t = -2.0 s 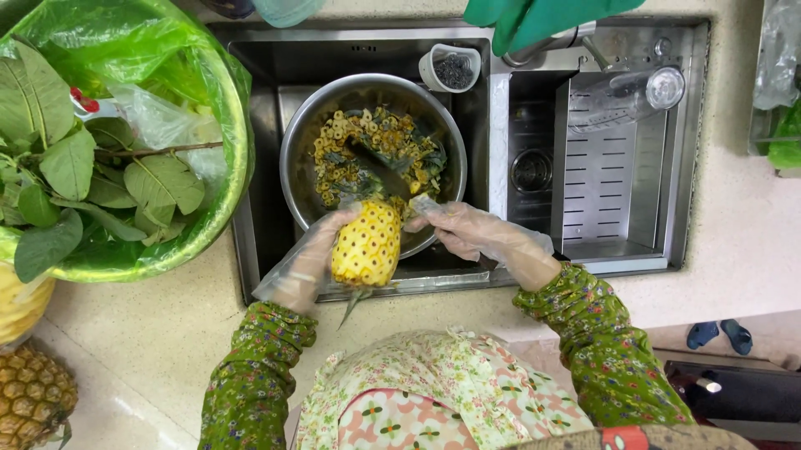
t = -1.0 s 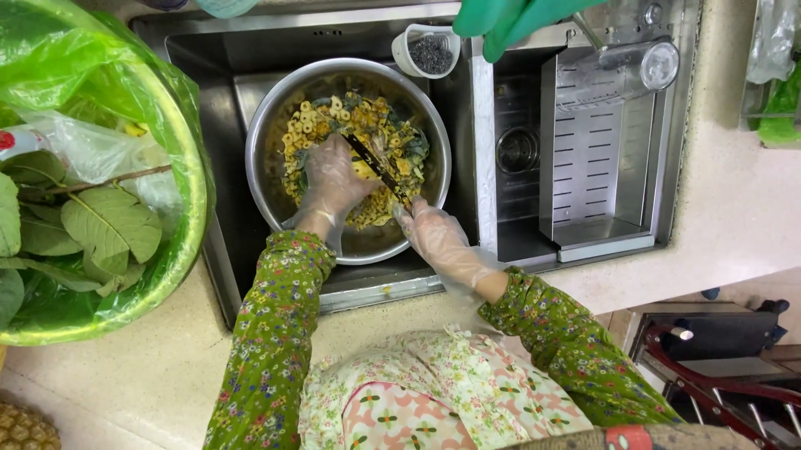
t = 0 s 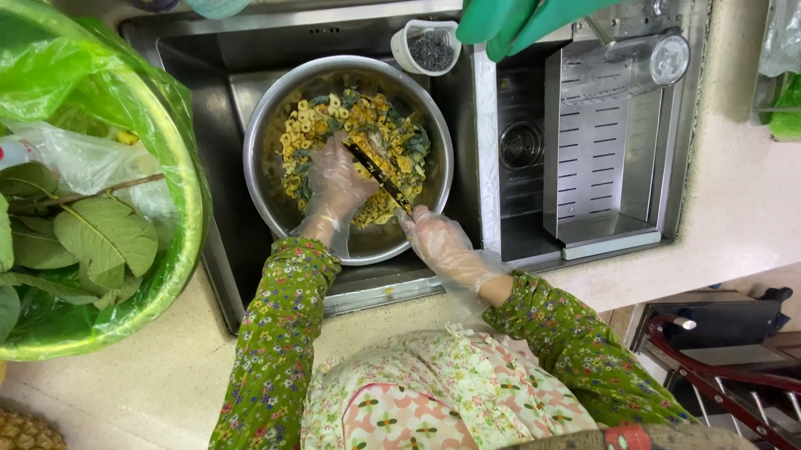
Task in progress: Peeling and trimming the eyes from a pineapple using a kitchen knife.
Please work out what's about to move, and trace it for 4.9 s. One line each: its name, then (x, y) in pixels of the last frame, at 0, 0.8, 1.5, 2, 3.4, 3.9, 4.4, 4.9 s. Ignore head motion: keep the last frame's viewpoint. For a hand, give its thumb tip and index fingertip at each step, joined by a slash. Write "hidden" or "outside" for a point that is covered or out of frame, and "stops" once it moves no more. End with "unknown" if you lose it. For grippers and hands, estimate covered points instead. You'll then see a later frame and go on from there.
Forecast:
peeled yellow pineapple: (357, 169) (359, 166) (360, 161) (362, 158) (349, 241) (360, 257) (380, 251) (365, 249)
black-bladed kitchen knife: (382, 179) (365, 151) (375, 153) (381, 158) (359, 211) (385, 219) (353, 178) (385, 223)
left hand: (377, 191)/(338, 131) (377, 186)/(337, 131) (378, 189)/(341, 137) (382, 183)/(344, 132) (335, 240)/(336, 202) (333, 259)/(354, 216) (357, 267)/(372, 212) (345, 243)/(351, 200)
right hand: (407, 222)/(421, 224) (383, 186)/(397, 190) (415, 197)/(392, 175) (409, 198)/(394, 177) (403, 257)/(418, 224) (415, 258)/(424, 230) (399, 219)/(389, 242) (424, 274)/(430, 245)

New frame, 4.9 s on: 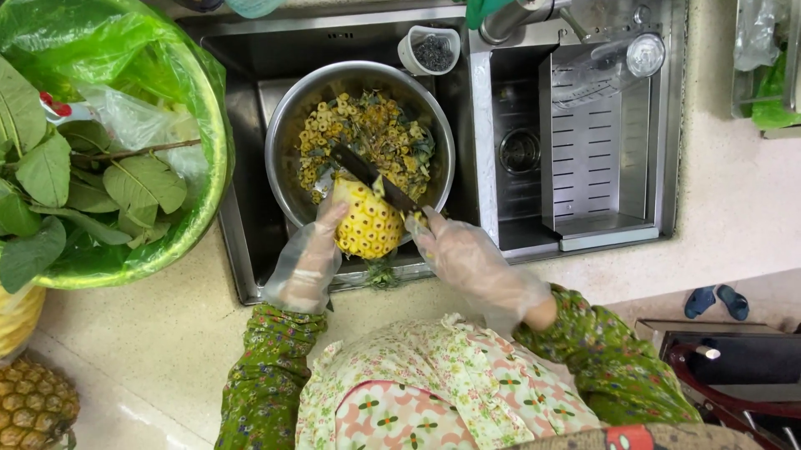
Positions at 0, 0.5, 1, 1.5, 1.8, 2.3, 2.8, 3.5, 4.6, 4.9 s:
peeled yellow pineapple: (367, 220) (362, 217) (385, 216) (361, 226) (360, 222) (379, 222) (362, 222) (367, 232) (358, 205) (346, 194)
black-bladed kitchen knife: (384, 188) (393, 192) (388, 148) (383, 191) (387, 201) (377, 147) (382, 210) (376, 175) (379, 131) (374, 171)
left hand: (348, 208)/(356, 178) (337, 198)/(353, 183) (369, 212)/(359, 176) (342, 218)/(359, 190) (336, 209)/(358, 185) (354, 216)/(352, 183) (329, 204)/(348, 190) (335, 215)/(364, 198) (363, 255)/(360, 234) (354, 238)/(357, 230)
right hand: (419, 234)/(427, 213) (441, 235)/(442, 216) (424, 188)/(397, 213) (424, 247)/(426, 224) (431, 255)/(436, 242) (416, 188)/(394, 216) (435, 267)/(437, 225) (408, 210)/(391, 208) (400, 184)/(415, 162) (403, 219)/(414, 191)

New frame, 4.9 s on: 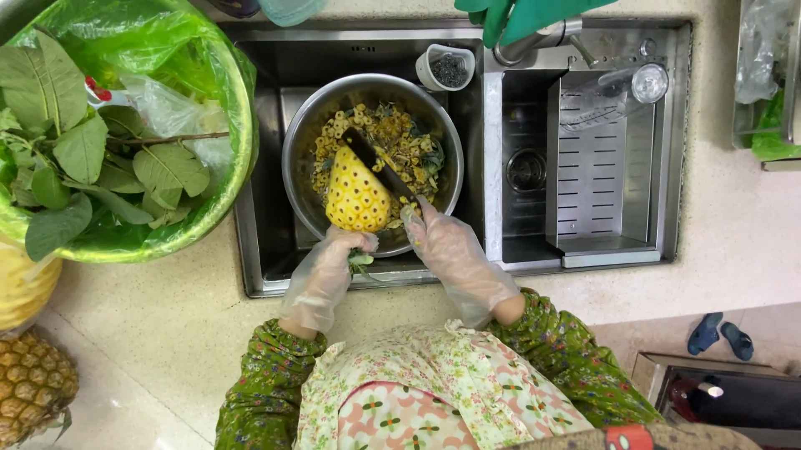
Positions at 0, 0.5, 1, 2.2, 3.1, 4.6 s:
peeled yellow pineapple: (357, 194) (355, 180) (375, 192) (377, 172) (373, 166) (366, 174)
black-bladed kitchen knife: (386, 172) (380, 224) (420, 148) (405, 222) (385, 216) (373, 214)
left hand: (361, 238)/(365, 231) (359, 230)/(362, 225) (375, 234)/(332, 191) (383, 232)/(373, 220) (364, 227)/(373, 211) (363, 219)/(327, 182)
right hand: (411, 221)/(423, 195) (417, 263)/(432, 223) (443, 185)/(420, 201) (443, 268)/(427, 282) (422, 266)/(425, 264) (409, 262)/(419, 257)

